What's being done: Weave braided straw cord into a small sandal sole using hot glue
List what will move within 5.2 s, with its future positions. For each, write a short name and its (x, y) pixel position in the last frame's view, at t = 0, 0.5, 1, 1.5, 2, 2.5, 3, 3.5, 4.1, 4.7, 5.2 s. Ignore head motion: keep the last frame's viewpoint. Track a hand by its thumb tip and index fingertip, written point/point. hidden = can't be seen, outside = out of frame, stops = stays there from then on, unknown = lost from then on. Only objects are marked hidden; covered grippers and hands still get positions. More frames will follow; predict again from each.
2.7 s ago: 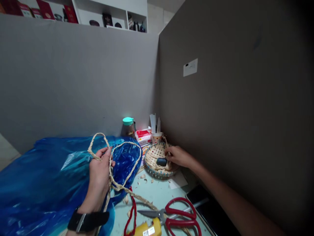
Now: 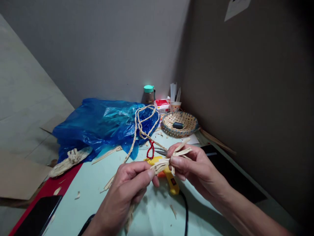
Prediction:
short straw braid with loose husk ends: (156, 168) (138, 181) (135, 173) (135, 174) (131, 186) (130, 212) (131, 225) (130, 209) (134, 202) (129, 200) (128, 200)
knotted straw husk scrap: (180, 153) (205, 170) hidden hidden hidden hidden hidden hidden hidden hidden hidden
left hand: (155, 169)/(157, 188) (142, 176)/(142, 198) (138, 172)/(146, 172) (142, 175)/(142, 169) (126, 188)/(127, 197) (112, 213)/(125, 214) (122, 215)/(130, 221) (123, 220)/(138, 208) (125, 215)/(127, 190) (122, 217)/(120, 215) (121, 216)/(121, 220)
right hand: (169, 159)/(169, 161) (207, 155)/(203, 161) outside/(205, 213) (143, 182)/(137, 182) (148, 181)/(144, 183) (147, 202)/(140, 212) (133, 212)/(132, 217) (132, 215)/(134, 212) (136, 204)/(133, 206) (127, 196)/(130, 202) (128, 199)/(133, 204)

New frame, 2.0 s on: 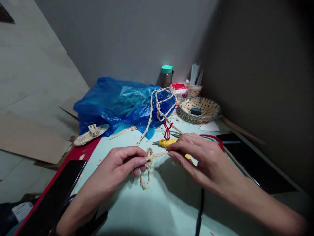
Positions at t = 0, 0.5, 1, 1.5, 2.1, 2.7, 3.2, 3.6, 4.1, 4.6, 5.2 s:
short straw braid with loose husk ends: (155, 157) (152, 179) (154, 189) (153, 176) (154, 172) (146, 171) (146, 171) (147, 166) (159, 161) (155, 146) (152, 161)
left hand: (150, 158)/(150, 166) (134, 178)/(146, 180) (145, 180)/(152, 186) (145, 184)/(160, 176) (146, 181)/(145, 163) (139, 184)/(138, 182) (139, 182)/(140, 186) (139, 172)/(141, 169) (157, 166)/(156, 167) unknown
right hand: (173, 154)/(167, 155) (170, 172)/(163, 180) (156, 179)/(154, 183) (157, 181)/(159, 178) (160, 172)/(154, 175) (146, 167)/(148, 172) (146, 170)/(150, 175) (149, 168)/(143, 172) (164, 167)/(160, 144) (177, 156)/(189, 115) (170, 161)/(167, 136)

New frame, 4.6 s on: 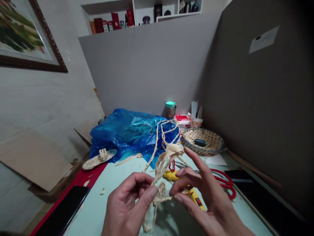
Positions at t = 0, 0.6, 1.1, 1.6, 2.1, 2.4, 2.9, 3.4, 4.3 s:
short straw braid with loose husk ends: (159, 176) (157, 192) (150, 191) (148, 194) (150, 192) (165, 193) (176, 197) (158, 193) (167, 188)
right hand: (179, 188)/(187, 149) (174, 193)/(170, 166) (177, 193)/(169, 188) (174, 193)/(166, 188) (171, 189)/(165, 178) (169, 198)/(167, 192) (189, 215)/(175, 197) (181, 190)/(169, 183) (168, 195)/(173, 201)

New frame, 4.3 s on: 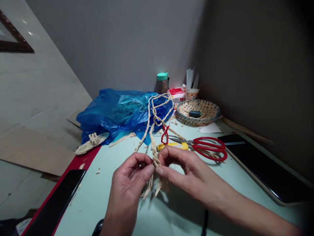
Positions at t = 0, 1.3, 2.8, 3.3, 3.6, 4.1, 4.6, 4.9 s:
short straw braid with loose husk ends: (156, 161) (146, 164) (153, 159) (139, 160) (143, 159) (137, 159) (150, 165) (153, 161)
left hand: (155, 162)/(152, 162) (151, 161)/(149, 163) (160, 162)/(165, 159) (147, 163)/(150, 169) (147, 163)/(150, 168) (140, 158)/(143, 170) (150, 163)/(145, 165) (146, 164)/(151, 166)
right hand: (156, 167)/(161, 172) (151, 185)/(150, 177) (160, 162)/(156, 171) (159, 166)/(155, 172) (157, 183)/(150, 184) (146, 192)/(137, 183) (147, 175)/(150, 174) (153, 171)/(160, 178)

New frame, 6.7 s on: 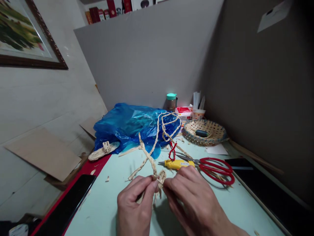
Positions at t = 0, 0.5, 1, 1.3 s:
short straw braid with loose husk ends: (153, 168) (152, 174) (157, 181) (161, 176)
left hand: (158, 181)/(161, 185) (158, 184)/(160, 184) (160, 183)/(155, 179) (159, 186)/(157, 185)
right hand: (169, 187)/(163, 192) (161, 208)/(151, 205) (154, 192)/(160, 203) (163, 185)/(167, 196)

